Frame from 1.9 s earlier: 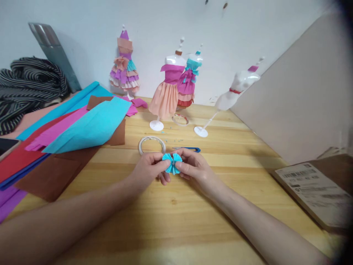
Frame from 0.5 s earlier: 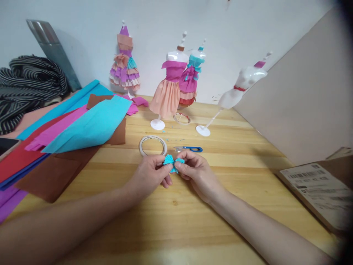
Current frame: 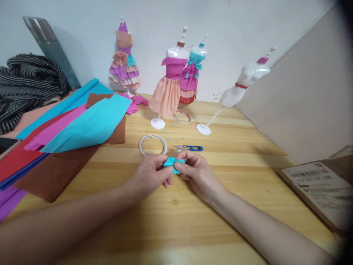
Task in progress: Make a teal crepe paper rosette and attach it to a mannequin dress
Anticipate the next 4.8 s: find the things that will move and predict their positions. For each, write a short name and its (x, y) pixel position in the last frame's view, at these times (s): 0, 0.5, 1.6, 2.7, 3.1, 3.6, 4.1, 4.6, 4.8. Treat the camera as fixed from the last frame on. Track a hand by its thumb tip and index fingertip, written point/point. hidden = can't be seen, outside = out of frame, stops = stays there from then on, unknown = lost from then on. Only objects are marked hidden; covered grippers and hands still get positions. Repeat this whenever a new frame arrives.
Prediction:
left hand: (177, 171)/(174, 171) (177, 172)/(171, 172) (175, 175)/(170, 175) (181, 172)/(172, 174) (179, 167)/(171, 174) (182, 169)/(172, 173) (177, 169)/(171, 174) (176, 167)/(170, 172) (176, 163)/(171, 170)
right hand: (172, 164)/(179, 163) (180, 158)/(178, 157) (182, 168)/(168, 168) (182, 157)/(184, 166) (183, 157)/(184, 166) (180, 161)/(180, 170) (179, 161)/(180, 169) (180, 161)/(178, 168) (184, 156)/(178, 153)

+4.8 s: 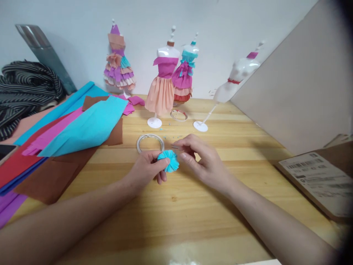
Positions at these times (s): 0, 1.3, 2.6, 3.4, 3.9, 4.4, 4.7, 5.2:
right hand: (180, 154)/(173, 151) (173, 157)/(175, 159) (170, 156)/(178, 161) (171, 155)/(175, 158) (173, 157)/(177, 160) (170, 158)/(178, 163) (170, 159)/(175, 160) (170, 159)/(174, 162)

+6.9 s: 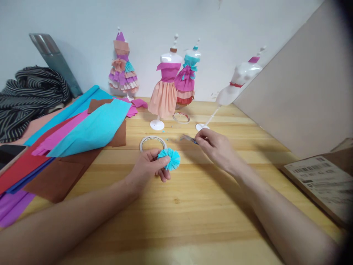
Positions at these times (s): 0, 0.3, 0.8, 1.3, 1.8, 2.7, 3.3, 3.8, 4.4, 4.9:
teal crepe paper rosette: (169, 159) (167, 156) (168, 158) (169, 158) (168, 158) (168, 158) (168, 158) (168, 158) (171, 163) (172, 166)
blue thread snips: (192, 140) (185, 153) (184, 158) (185, 158) (185, 158) (185, 159) (185, 160) (182, 156) (186, 159) (185, 159)
left hand: (173, 158)/(169, 165) (173, 155)/(169, 160) (174, 157)/(171, 163) (173, 157)/(171, 162) (172, 156)/(171, 162) (174, 156)/(172, 162) (174, 156)/(172, 162) (173, 155)/(172, 161) (174, 160)/(173, 167) (177, 164)/(173, 170)
right hand: (197, 140)/(196, 144) (183, 147)/(187, 159) (180, 151)/(184, 165) (181, 150)/(184, 164) (181, 151)/(185, 165) (181, 152)/(184, 165) (180, 152)/(183, 164) (180, 152)/(187, 166) (182, 152)/(187, 166) (182, 157)/(186, 169)

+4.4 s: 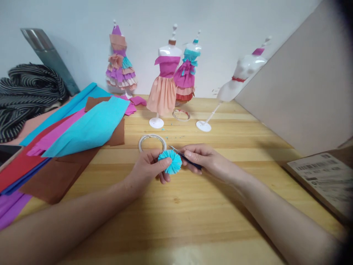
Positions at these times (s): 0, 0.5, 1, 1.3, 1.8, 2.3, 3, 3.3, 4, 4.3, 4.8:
teal crepe paper rosette: (170, 162) (172, 165) (172, 165) (172, 165) (172, 165) (173, 165) (224, 240) (166, 150) (164, 121) (164, 97) (162, 79)
blue thread snips: (186, 158) (184, 158) (184, 159) (184, 159) (183, 158) (185, 146) (183, 149) (187, 145) stops
left hand: (173, 159)/(172, 166) (177, 163)/(173, 169) (178, 164)/(172, 170) (177, 164)/(173, 171) (175, 163)/(173, 169) (175, 163)/(172, 169) (204, 256)/(220, 256) (168, 148)/(168, 156) (165, 118)/(164, 134) (149, 77)/(151, 74) (140, 66)/(142, 67)
right hand: (181, 151)/(187, 165) (182, 156)/(186, 168) (183, 156)/(189, 170) (183, 155)/(193, 168) (183, 156)/(196, 167) (184, 146)/(189, 158) (186, 152)/(179, 147) (184, 145)/(176, 140) (169, 116)/(171, 121) (175, 90)/(173, 92) (171, 71)/(171, 74)

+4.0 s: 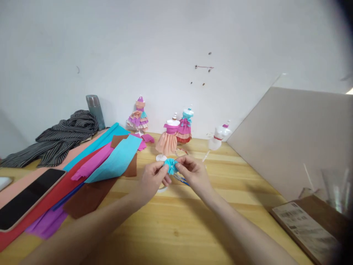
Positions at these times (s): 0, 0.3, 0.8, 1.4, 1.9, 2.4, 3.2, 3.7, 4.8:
teal crepe paper rosette: (171, 166) (172, 152) (171, 136) (172, 136) stops
left hand: (172, 166)/(171, 175) (164, 142)/(165, 135) (157, 126)/(159, 126) (169, 139)/(169, 123) (175, 136)/(174, 131) stops
right hand: (174, 164)/(175, 167) (178, 149)/(177, 149) (176, 133)/(176, 133) (178, 133)/(178, 133) (177, 133)/(177, 133) (177, 133)/(177, 133) (176, 134)/(177, 128) (175, 133)/(176, 129) (174, 134)/(179, 132)

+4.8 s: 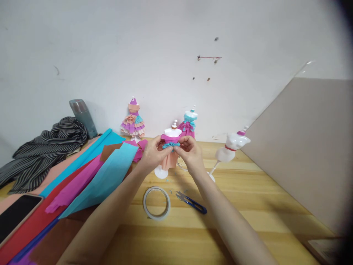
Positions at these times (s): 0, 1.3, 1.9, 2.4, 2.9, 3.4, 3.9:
left hand: (173, 148)/(174, 139) (173, 148)/(172, 133) (153, 138)/(153, 141) unknown
right hand: (173, 146)/(179, 143) (173, 146)/(178, 141) (174, 147)/(177, 141) (175, 147)/(179, 146) (176, 147)/(179, 149) (176, 150)/(180, 154) (176, 151)/(178, 152)

